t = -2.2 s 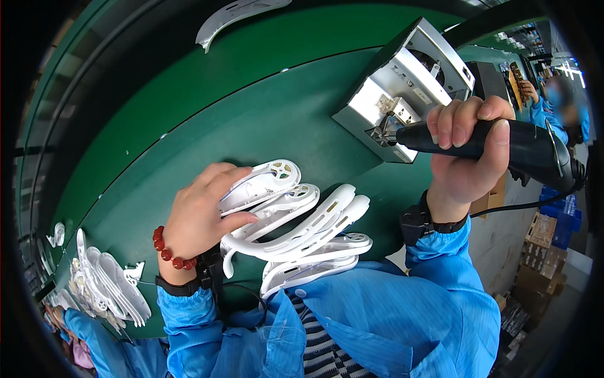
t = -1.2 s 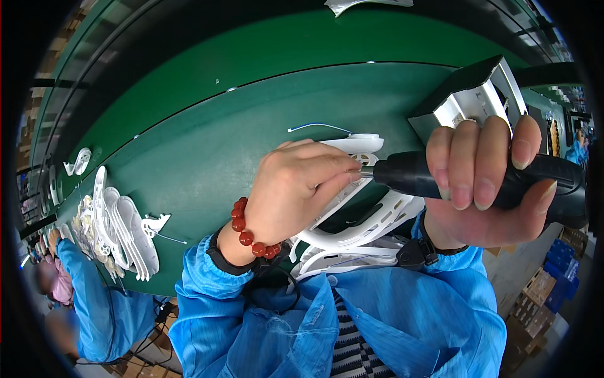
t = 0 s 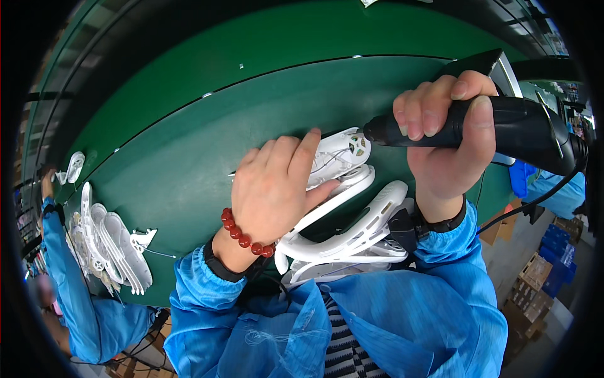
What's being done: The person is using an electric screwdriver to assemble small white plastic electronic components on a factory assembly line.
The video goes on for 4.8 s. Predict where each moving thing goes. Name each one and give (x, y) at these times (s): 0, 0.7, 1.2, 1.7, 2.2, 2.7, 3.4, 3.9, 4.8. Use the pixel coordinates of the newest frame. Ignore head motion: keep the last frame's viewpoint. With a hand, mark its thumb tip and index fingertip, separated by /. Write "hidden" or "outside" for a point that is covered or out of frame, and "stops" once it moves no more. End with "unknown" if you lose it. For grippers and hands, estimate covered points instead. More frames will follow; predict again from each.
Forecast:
black electric screwdriver: (472, 125) (460, 117) (466, 107) (536, 189) (532, 178) (518, 175) (470, 189) (466, 203) (464, 206)
white curved plastic shell with wire: (316, 163) (317, 162) (319, 161) (331, 166) (335, 164) (332, 165) (324, 167) stops
left hand: (324, 182)/(314, 135) (322, 183)/(313, 142) (326, 182)/(315, 143) (326, 190)/(325, 152) (312, 174)/(315, 169) (326, 183)/(319, 165) (316, 179)/(313, 176) (314, 181)/(312, 177) (311, 181)/(309, 178)
right hand: (476, 106)/(457, 93) (457, 92)/(444, 83) (419, 84)/(415, 84) (567, 192)/(558, 174) (556, 174)/(544, 157) (538, 168)/(526, 152) (476, 203)/(458, 159) (469, 214)/(449, 172) (454, 221)/(441, 181)

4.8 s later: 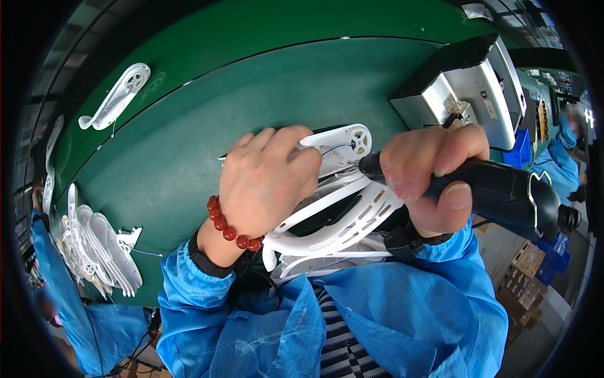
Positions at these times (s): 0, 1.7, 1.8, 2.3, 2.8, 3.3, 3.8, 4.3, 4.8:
black electric screwdriver: (472, 183) (532, 166) (532, 164) (468, 163) (452, 152) (453, 165) (447, 162) (442, 143) (487, 168)
white curved plastic shell with wire: (315, 154) (312, 153) (312, 154) (309, 155) (306, 157) (310, 155) (308, 156) (312, 154) (301, 154)
left hand: (303, 167)/(301, 164) (318, 188)/(299, 164) (317, 189)/(298, 165) (320, 188)/(307, 169) (315, 183)/(304, 168) (313, 164)/(314, 156) (319, 169)/(318, 131) (321, 175)/(320, 129) (311, 182)/(307, 122)
right hand: (464, 199)/(445, 158) (558, 162)/(546, 144) (559, 161)/(546, 144) (510, 174)/(469, 128) (507, 152)/(457, 117) (517, 174)/(469, 135) (499, 177)/(456, 130) (443, 134)/(426, 101) (493, 187)/(460, 131)

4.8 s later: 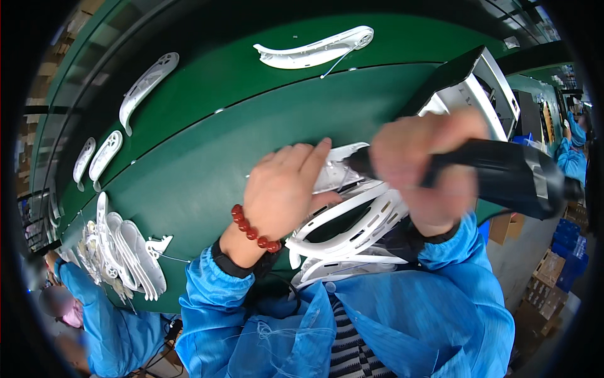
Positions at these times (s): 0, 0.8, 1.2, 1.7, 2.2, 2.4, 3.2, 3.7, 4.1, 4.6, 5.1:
black electric screwdriver: (462, 170) (535, 187) (527, 167) (519, 154) (444, 168) (435, 167) (515, 185) (517, 196) (481, 208) (430, 165) (432, 160)
white curved plastic shell with wire: (323, 172) (331, 206) stops
white curved plastic shell with wire: (316, 52) (343, 45) (309, 170) (322, 169) (322, 171) (320, 171) (316, 176) (314, 181) (309, 185) stops
left hand: (332, 196)/(327, 144) (330, 51)/(328, 41) (280, 168)/(286, 159) (320, 191)/(315, 148) (333, 196)/(325, 149) (332, 197)/(323, 149) (320, 203)/(310, 157) (315, 207)/(306, 161) (318, 206)/(309, 161) (321, 203)/(310, 159) (316, 196)/(313, 160)
right hand: (466, 183)/(441, 144) (553, 179)/(544, 165) (541, 156)/(529, 142) (535, 142)/(520, 130) (466, 181)/(441, 152) (445, 178)/(428, 145) (555, 198)/(540, 174) (547, 197)/(536, 176) (526, 223)/(505, 196) (436, 155)/(427, 125) (447, 149)/(424, 127)

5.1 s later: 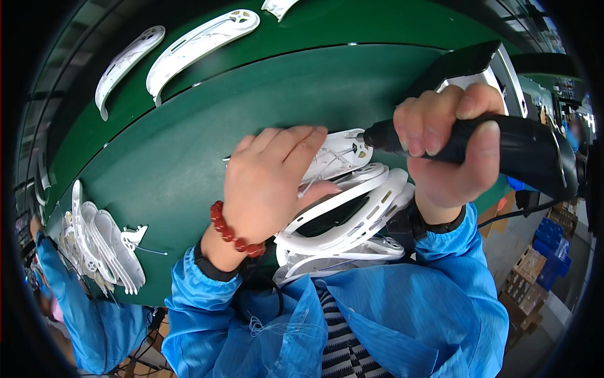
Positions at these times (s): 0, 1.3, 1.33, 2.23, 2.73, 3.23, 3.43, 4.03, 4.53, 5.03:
black electric screwdriver: (474, 144) (488, 129) (484, 127) (528, 162) (534, 167) (533, 172) (531, 169) (508, 168) (492, 213) (521, 183)
white curved plastic shell with wire: (316, 159) (323, 156) (324, 156) (321, 156) (301, 160) stops
white curved plastic shell with wire: (279, 7) (279, 7) (279, 7) (279, 7) (400, 3) (365, 19) (359, 26) (218, 162) stops
white curved plastic shell with wire: (198, 45) (198, 45) (198, 45) (198, 45) (294, 23) (339, 21) (329, 10) hidden hidden hidden
white curved plastic shell with wire: (126, 64) (126, 64) (126, 64) (126, 64) (126, 64) (126, 64) (126, 64) (126, 64) (300, 16) (169, 126)
left hand: (322, 178)/(321, 137) (336, 183)/(327, 131) (336, 183)/(327, 132) (323, 186)/(321, 125) outside (340, 27)/(324, 28) (301, 38)/(285, 33) (132, 77)/(135, 54) (291, 9)/(279, 4) (154, 132)/(156, 124)
right hand: (491, 134)/(467, 107) (495, 117)/(483, 97) (491, 112)/(477, 94) (543, 173)/(531, 137) (559, 174)/(544, 143) (547, 174)/(529, 147) (538, 163)/(521, 138) (527, 164)/(507, 137) (490, 217)/(489, 185) (545, 183)/(537, 160)

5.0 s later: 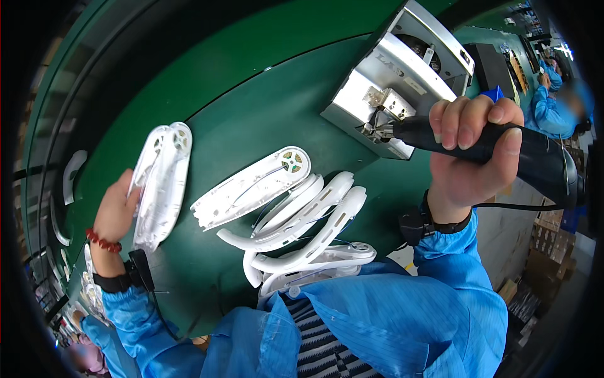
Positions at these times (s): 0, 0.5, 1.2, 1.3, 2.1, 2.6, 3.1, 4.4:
black electric screwdriver: (486, 148) (470, 116) (284, 152) (279, 148) (275, 195) (481, 202) (461, 148) (446, 137)
white curved plastic shell with wire: (252, 187) (252, 187) (258, 192) (257, 192) (257, 195) (291, 231) (291, 231) hidden
white curved plastic shell with wire: (149, 180) (157, 194) (157, 194) (157, 194) (157, 194) (157, 194) (157, 194) hidden
white curved plastic shell: (72, 173) (72, 173) (72, 173) (72, 173) (72, 173) (72, 173) (115, 187) hidden
bunch of white curved plastic shells: (304, 236) (304, 236) (304, 236) (304, 236) (304, 236) (304, 236) (304, 236) (254, 247)
left hand: (138, 188)/(138, 180) (151, 209)/(137, 172) (270, 204)/(251, 172) (270, 204)/(251, 171) (263, 214)/(243, 167) (157, 59)/(137, 32) (141, 181)/(132, 163) (242, 264)/(234, 194)
right hand: (519, 140)/(500, 114) (486, 84)/(465, 87) (317, 112)/(273, 110) (302, 115)/(269, 113) (330, 236)/(291, 156) (505, 193)/(489, 162) (474, 139)/(468, 128) (261, 225)/(281, 160)

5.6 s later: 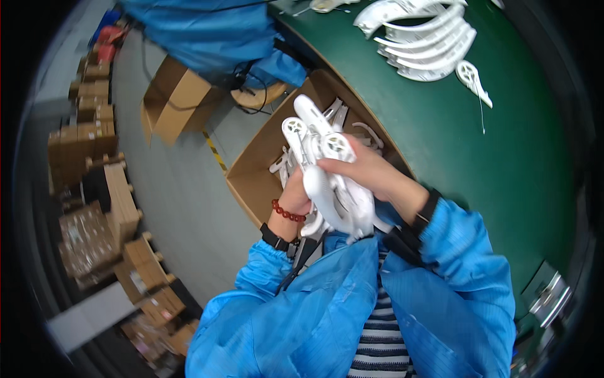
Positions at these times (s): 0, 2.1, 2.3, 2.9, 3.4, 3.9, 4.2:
black electric screwdriver: (512, 326) (512, 326) (502, 324) (515, 343) (532, 328) (537, 329) (542, 322)
white curved plastic shell with wire: hidden (506, 1) (550, 61) (527, 261) (503, 245) (509, 264) (509, 264)
left hand: (320, 165)/(330, 150) (489, 8)/(490, 0) (536, 43)/(533, 33) (507, 267)/(523, 259) (494, 235)/(510, 217) (520, 266)/(537, 259) (523, 270)/(535, 261)
right hand: (322, 164)/(328, 142) (511, 325)/(510, 331) (512, 320)/(503, 334) (516, 341)/(524, 333) (540, 316)/(540, 316) (541, 345)/(546, 336) unknown

